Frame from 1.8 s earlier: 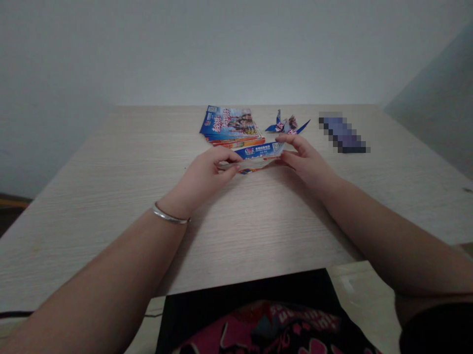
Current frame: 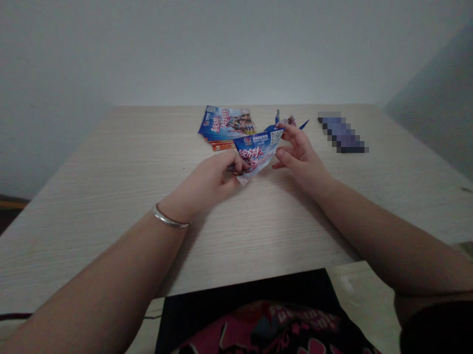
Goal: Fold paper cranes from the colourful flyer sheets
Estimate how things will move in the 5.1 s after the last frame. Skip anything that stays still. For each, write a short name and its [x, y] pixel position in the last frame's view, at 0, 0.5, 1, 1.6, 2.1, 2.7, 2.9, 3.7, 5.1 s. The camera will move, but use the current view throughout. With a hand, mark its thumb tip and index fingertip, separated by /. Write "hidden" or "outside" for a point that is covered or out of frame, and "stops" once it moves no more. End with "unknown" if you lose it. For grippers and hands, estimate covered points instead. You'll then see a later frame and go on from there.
colourful partly folded flyer sheet: [257, 155] [258, 159] [258, 158] [254, 163] [249, 156] [253, 157] [254, 160] [256, 166] [254, 174]
left hand: [243, 178]/[241, 175] [247, 181]/[253, 181] [252, 178]/[256, 166] [249, 171]/[245, 169] [244, 169]/[242, 157] [259, 196]/[247, 127] [258, 190]/[245, 129] [237, 173]/[249, 135] [248, 181]/[248, 172]
right hand: [272, 154]/[273, 125] [269, 149]/[272, 140] [267, 150]/[276, 148] [264, 177]/[262, 178] [271, 160]/[269, 165] [260, 166]/[256, 168] [261, 171]/[256, 174] [262, 170]/[253, 173] [260, 181]/[273, 174]

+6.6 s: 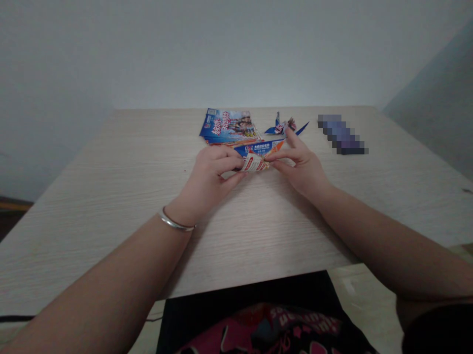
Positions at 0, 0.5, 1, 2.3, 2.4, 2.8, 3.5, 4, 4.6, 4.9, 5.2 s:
colourful partly folded flyer sheet: [257, 156] [253, 159] [249, 160] [246, 164] [249, 163] [253, 163] [254, 160] [254, 159] [254, 162] stops
left hand: [247, 171]/[247, 172] [249, 175]/[254, 177] [245, 173]/[248, 155] [255, 170]/[261, 154] [251, 166]/[256, 156] [248, 163]/[252, 162] [250, 164]/[252, 161] [252, 169]/[250, 158] [247, 164]/[249, 160] stops
right hand: [268, 161]/[265, 159] [262, 163]/[276, 155] [260, 167]/[259, 164] [263, 165]/[259, 171] [262, 166]/[259, 169] [262, 167]/[258, 158] [264, 164]/[262, 161] [270, 160]/[267, 157] [269, 162]/[265, 155] [265, 165]/[262, 164] [267, 164]/[263, 163]

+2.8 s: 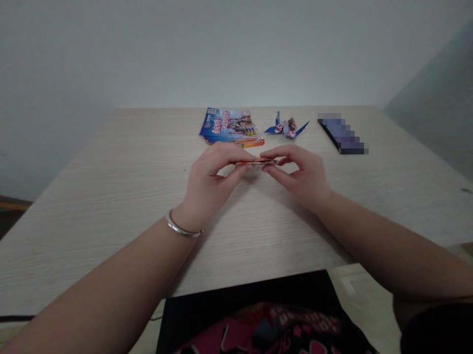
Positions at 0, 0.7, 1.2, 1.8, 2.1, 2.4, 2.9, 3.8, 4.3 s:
left hand: [250, 164]/[254, 163] [251, 165]/[253, 162] [254, 170]/[251, 159] [248, 165]/[251, 161] [249, 166]/[252, 163] [249, 166]/[251, 164] [249, 167]/[251, 165] [253, 171]/[253, 172] [252, 172]/[251, 176]
right hand: [263, 168]/[259, 159] [266, 165]/[264, 162] [271, 161]/[268, 158] [270, 163]/[267, 157] [267, 166]/[264, 165] [269, 165]/[264, 164] [269, 163]/[264, 162] [262, 169]/[262, 171] [258, 172]/[261, 175]

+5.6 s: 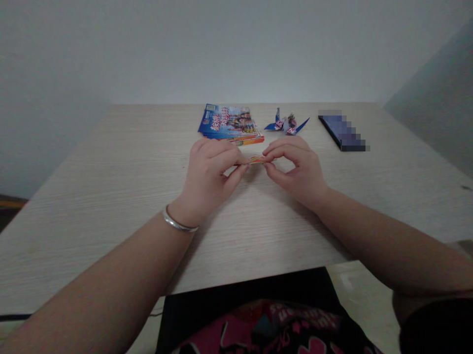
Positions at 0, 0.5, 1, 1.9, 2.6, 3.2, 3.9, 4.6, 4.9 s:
left hand: [247, 164]/[245, 169] [243, 161]/[242, 165] [245, 160]/[243, 167] [247, 159]/[252, 146] [231, 162]/[240, 144] [233, 174]/[243, 145] [244, 171]/[240, 169] [240, 169]/[241, 149] [237, 168]/[234, 130]
right hand: [267, 162]/[265, 166] [266, 165]/[261, 153] [264, 160]/[266, 164] [263, 156]/[269, 151] [261, 164]/[258, 138] [271, 166]/[266, 145] [260, 193]/[256, 174] [269, 157]/[266, 156] [263, 173]/[255, 163]

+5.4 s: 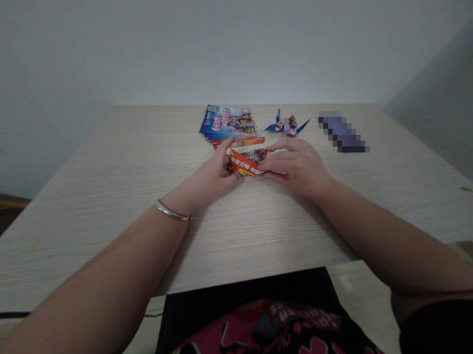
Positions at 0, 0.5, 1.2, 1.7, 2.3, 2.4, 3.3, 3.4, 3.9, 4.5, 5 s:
right hand: [260, 174]/[257, 172] [262, 175]/[258, 171] [274, 163]/[269, 161] [270, 168]/[260, 169] [263, 173]/[258, 175] [264, 172]/[260, 169] [259, 164]/[258, 145] [260, 164]/[257, 146] [263, 162]/[260, 148] [264, 163]/[255, 150] [264, 156]/[262, 143]

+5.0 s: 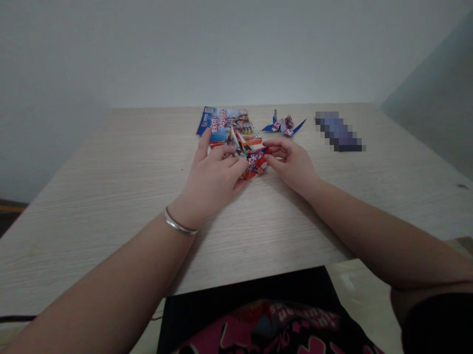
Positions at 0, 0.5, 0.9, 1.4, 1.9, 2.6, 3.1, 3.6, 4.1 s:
colourful partly folded flyer sheet: [248, 158] [246, 164] [247, 169] [248, 171] [249, 170] [244, 163] [248, 160] [252, 168] [249, 165]
left hand: [249, 177]/[247, 175] [252, 184]/[249, 186] [254, 204]/[261, 194] [253, 201]/[261, 196] [254, 201]/[262, 197] [251, 187]/[252, 187] [253, 173]/[249, 176] [256, 180]/[253, 180] [247, 172]/[247, 171]
right hand: [263, 158]/[260, 146] [258, 158]/[259, 147] [258, 167]/[257, 148] [259, 166]/[253, 157] [264, 164]/[259, 156] [259, 164]/[259, 161] [263, 153]/[268, 160] [259, 162]/[259, 164] [259, 163]/[255, 157]

